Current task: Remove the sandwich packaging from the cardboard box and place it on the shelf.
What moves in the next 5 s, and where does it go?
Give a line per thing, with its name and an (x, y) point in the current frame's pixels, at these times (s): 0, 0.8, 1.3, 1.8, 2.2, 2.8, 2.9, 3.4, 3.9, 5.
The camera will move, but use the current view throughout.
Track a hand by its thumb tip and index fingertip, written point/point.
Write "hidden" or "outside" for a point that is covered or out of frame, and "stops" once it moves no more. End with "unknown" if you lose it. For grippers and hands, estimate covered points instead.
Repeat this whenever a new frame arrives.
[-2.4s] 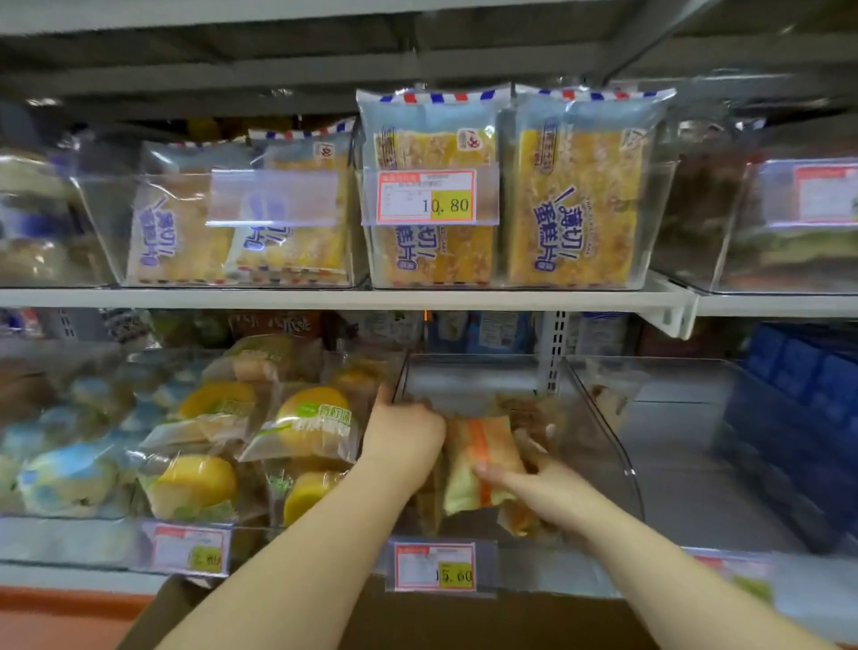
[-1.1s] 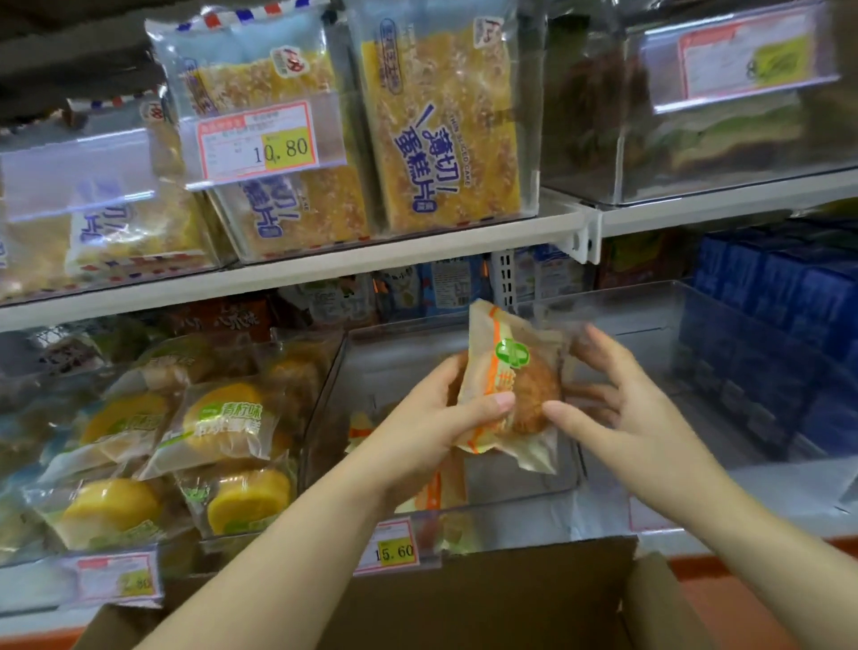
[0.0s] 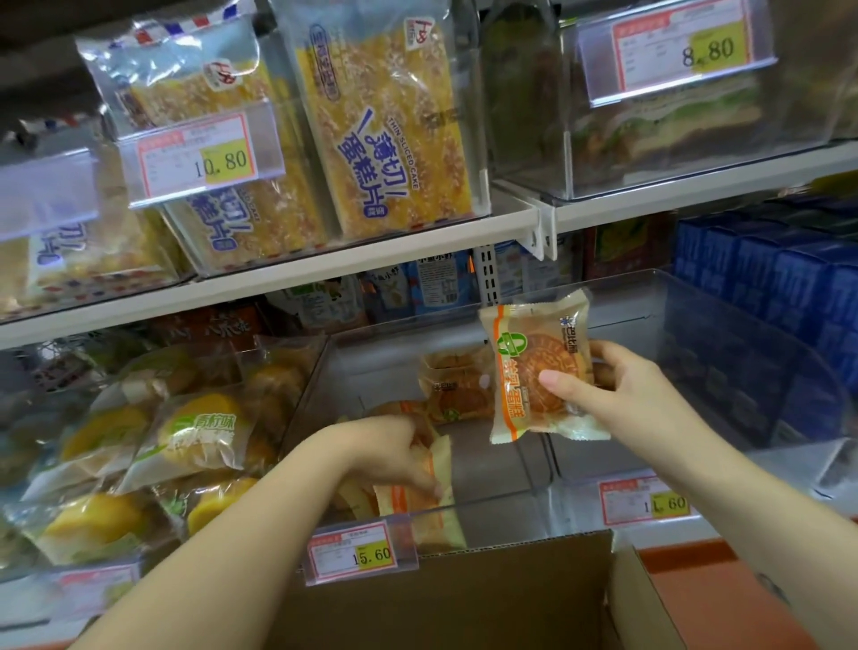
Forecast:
orange-striped wrapped sandwich bun: (542, 370) (548, 368) (554, 365) (524, 383) (485, 407) (436, 424) (447, 433) (461, 446) (462, 461) (462, 461)
orange-striped wrapped sandwich bun: (418, 493) (453, 472) (470, 463) (444, 407) (437, 421) (408, 395) (414, 400) (437, 404) hidden hidden
orange-striped wrapped sandwich bun: (399, 413) (399, 413) (399, 413) (399, 413) (399, 413) (399, 413) (399, 413) (399, 413) (399, 430) (411, 394)
left hand: (446, 484)/(431, 430) (445, 508)/(439, 429) (476, 468)/(457, 423) (463, 396)/(448, 378) (443, 390)/(467, 382) (320, 488)/(348, 458) (325, 520)/(346, 498) (313, 528)/(339, 515) (316, 526)/(342, 515) (320, 480)/(315, 415)
right hand: (538, 369)/(553, 351) (544, 370)/(556, 335) (549, 366)/(562, 335) (530, 396)/(524, 367) (485, 426)/(480, 379) (447, 439)/(438, 406) (452, 444)/(440, 406) (477, 445)/(430, 386) (366, 435)/(355, 400) (380, 415)/(365, 364)

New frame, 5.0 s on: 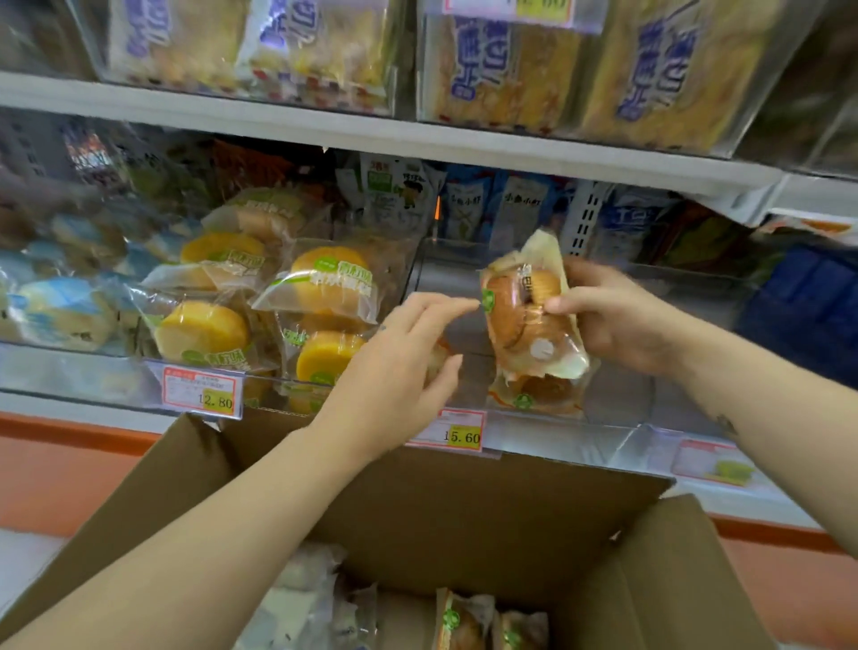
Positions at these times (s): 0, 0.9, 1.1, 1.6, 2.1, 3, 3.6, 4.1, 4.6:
orange-striped wrapped sandwich bun: (531, 311) (571, 344) (573, 346) (585, 328) (554, 365) (544, 375) (571, 375) (564, 379) (569, 369)
orange-striped wrapped sandwich bun: (440, 365) (440, 371) (441, 373) (515, 375) (554, 422) (564, 430) stops
left hand: (461, 354)/(475, 295) (431, 362)/(455, 333) (417, 342)/(440, 331) (506, 323)/(491, 330) (526, 385)/(516, 394) (544, 396)/(556, 346) (606, 396)/(593, 352) (598, 413)/(585, 364) (605, 388)/(599, 354)
right hand: (538, 314)/(515, 267) (587, 353)/(578, 283) (586, 362)/(578, 291) (598, 343)/(598, 275) (563, 353)/(536, 318) (576, 377)/(539, 346) (641, 376)/(638, 327) (639, 377)/(638, 326) (646, 387)/(642, 342)

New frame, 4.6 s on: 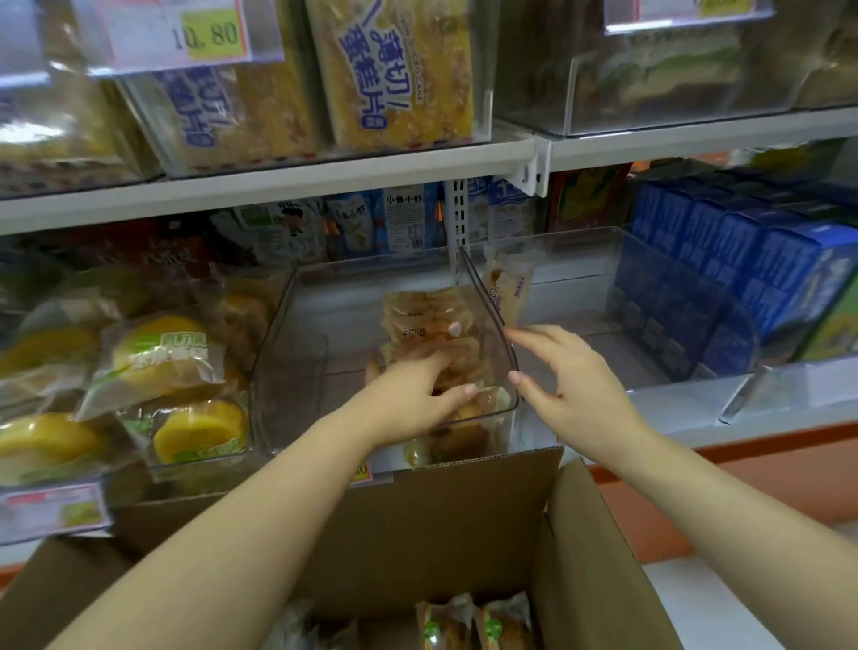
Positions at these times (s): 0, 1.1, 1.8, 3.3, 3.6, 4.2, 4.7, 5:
orange-striped wrapped sandwich bun: (449, 367) hidden hidden (433, 386) (433, 386) hidden hidden hidden
orange-striped wrapped sandwich bun: (444, 626) (444, 642) (449, 648) (380, 622) (329, 618) (273, 312) (357, 295) (352, 296)
orange-striped wrapped sandwich bun: (505, 625) (503, 627) (504, 645) (465, 561) (465, 503) (436, 279) (434, 294) (428, 296)
orange-striped wrapped sandwich bun: hidden outside outside outside outside (342, 430) (399, 389) (380, 405)
orange-striped wrapped sandwich bun: hidden outside outside outside outside (424, 388) (460, 363) (448, 369)
left hand: (477, 379)/(474, 344) outside/(439, 618) outside/(455, 635) outside outside (318, 391)/(309, 388) (383, 322)/(393, 326) (356, 327)/(388, 315)
right hand: (511, 368)/(500, 325) outside outside (432, 628)/(446, 624) (428, 615)/(437, 607) (415, 336)/(418, 333) (415, 309)/(408, 300) (376, 297)/(378, 229)

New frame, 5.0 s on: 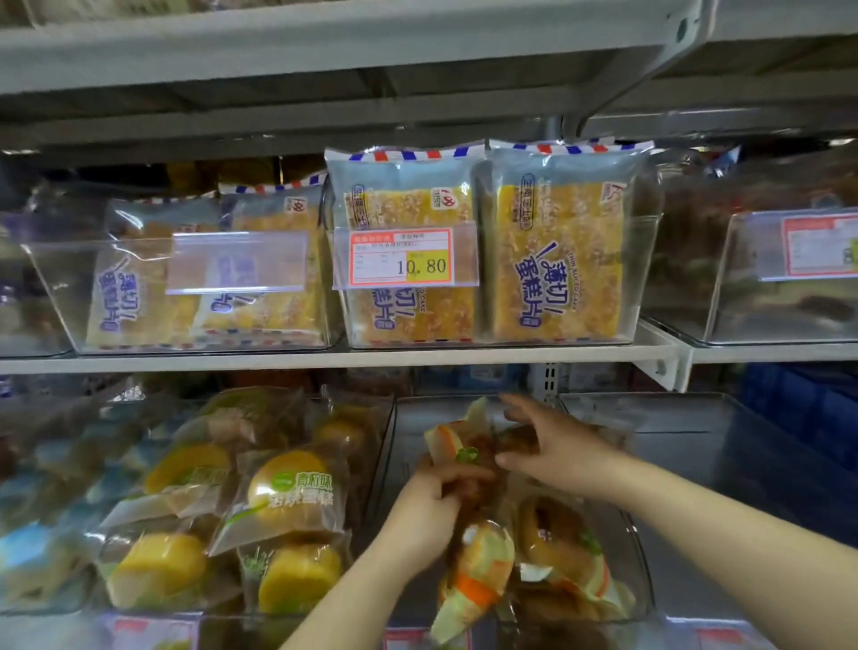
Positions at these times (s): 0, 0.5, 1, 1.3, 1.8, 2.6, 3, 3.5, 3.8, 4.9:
orange-striped wrapped sandwich bun: (464, 450) (443, 434) (452, 413) (420, 416) (421, 448) (414, 434) (430, 465) stops
orange-striped wrapped sandwich bun: (520, 442) (530, 459) (530, 459) (530, 459) (530, 459) (530, 459) (530, 459) (523, 443) (479, 418) (444, 463)
orange-striped wrapped sandwich bun: (476, 574) (422, 565) stops
left hand: (464, 483)/(501, 479) (468, 457)/(432, 393) (417, 430)/(421, 393) (372, 470)/(371, 470) (372, 478)/(376, 484) (372, 477)/(366, 492) (377, 465)/(385, 460) (443, 492)/(450, 478) (438, 459)/(413, 386) (378, 496)/(365, 502)
right hand: (488, 456)/(491, 385) (440, 422)/(470, 362) (452, 419)/(470, 374) (437, 430)/(443, 375) (444, 441)/(440, 426) (433, 439)/(425, 398) (445, 438)/(440, 407) (494, 464)/(512, 426) (480, 461)/(474, 390) (444, 475)/(437, 453)

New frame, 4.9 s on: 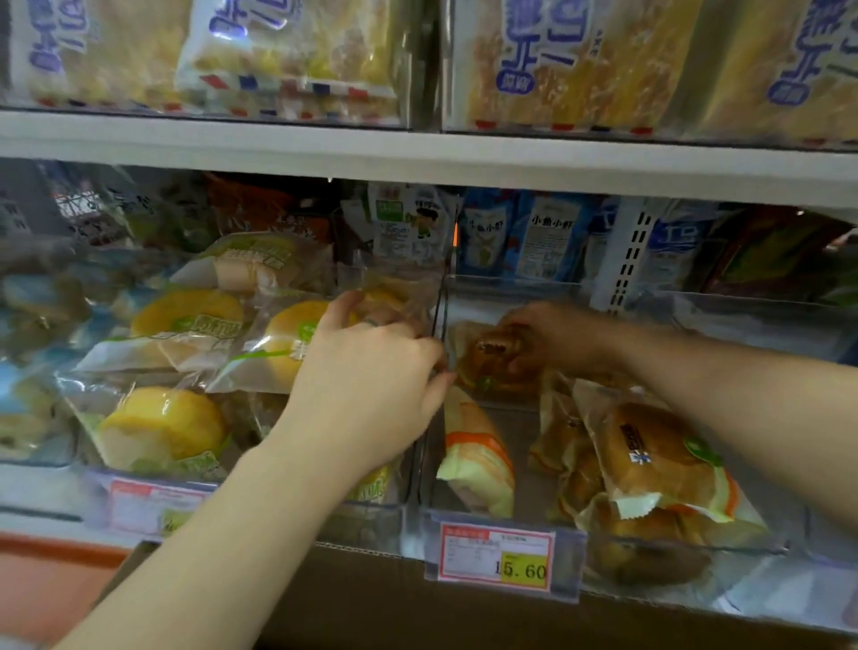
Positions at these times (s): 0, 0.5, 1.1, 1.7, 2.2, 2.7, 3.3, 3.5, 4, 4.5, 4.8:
orange-striped wrapped sandwich bun: (476, 456) (476, 456) (551, 387) (563, 355) (527, 367) (491, 408) (499, 425) stops
orange-striped wrapped sandwich bun: (654, 456) (654, 456) (654, 456) (654, 456) (654, 456) (654, 456) (654, 456) (653, 461) (584, 373) (538, 409) (517, 423)
left hand: (441, 376)/(419, 383) (449, 373)/(423, 389) (476, 366)/(493, 316) (555, 414)/(548, 282) (474, 407)/(496, 330) (442, 396)/(432, 396) (444, 391)/(429, 393) (443, 398)/(428, 401) (565, 439)/(514, 357) (541, 418)/(519, 307) (448, 439)/(449, 397)
right hand: (502, 367)/(493, 343) (483, 367)/(474, 319) (571, 402)/(564, 263) (690, 417)/(636, 256) (543, 371)/(529, 309) (505, 412)/(491, 364) (628, 395)/(626, 350) (596, 435)/(602, 344) (563, 352)/(577, 318) (556, 440)/(513, 337) (538, 441)/(515, 369)

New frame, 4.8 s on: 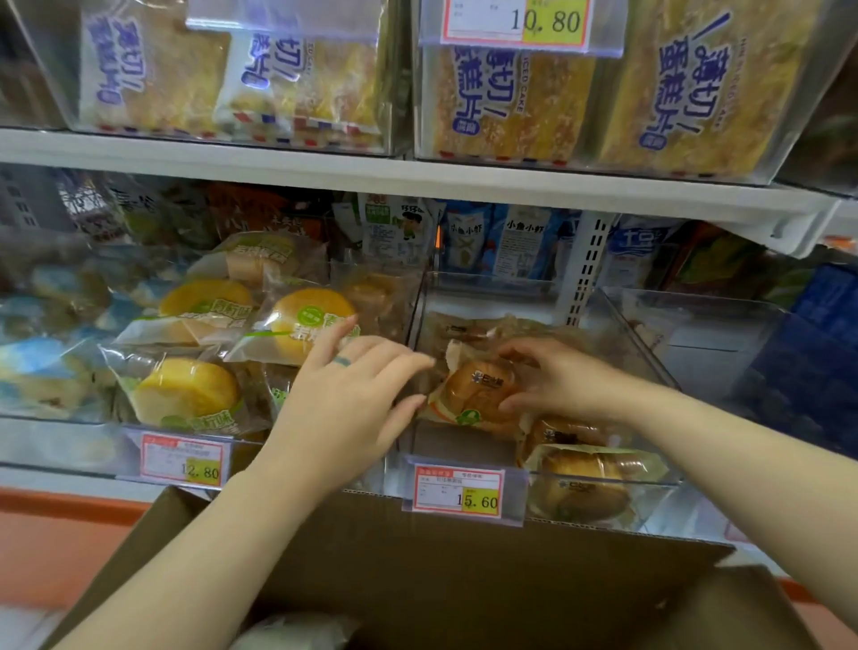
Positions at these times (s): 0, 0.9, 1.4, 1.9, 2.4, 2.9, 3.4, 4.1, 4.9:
orange-striped wrapped sandwich bun: (480, 391) (474, 426) stops
orange-striped wrapped sandwich bun: hidden outside outside outside outside outside outside outside (508, 349)
orange-striped wrapped sandwich bun: hidden outside outside outside outside outside outside outside (596, 305)
orange-striped wrapped sandwich bun: hidden outside outside outside outside outside outside (814, 564) (622, 295)
left hand: (421, 396)/(423, 366) (435, 569)/(446, 548) outside outside outside outside outside (499, 527)/(499, 543) (474, 283)/(456, 268)
right hand: (497, 405)/(480, 348) (512, 547)/(509, 521) outside outside outside outside outside (695, 600)/(747, 602) (576, 333)/(587, 304)

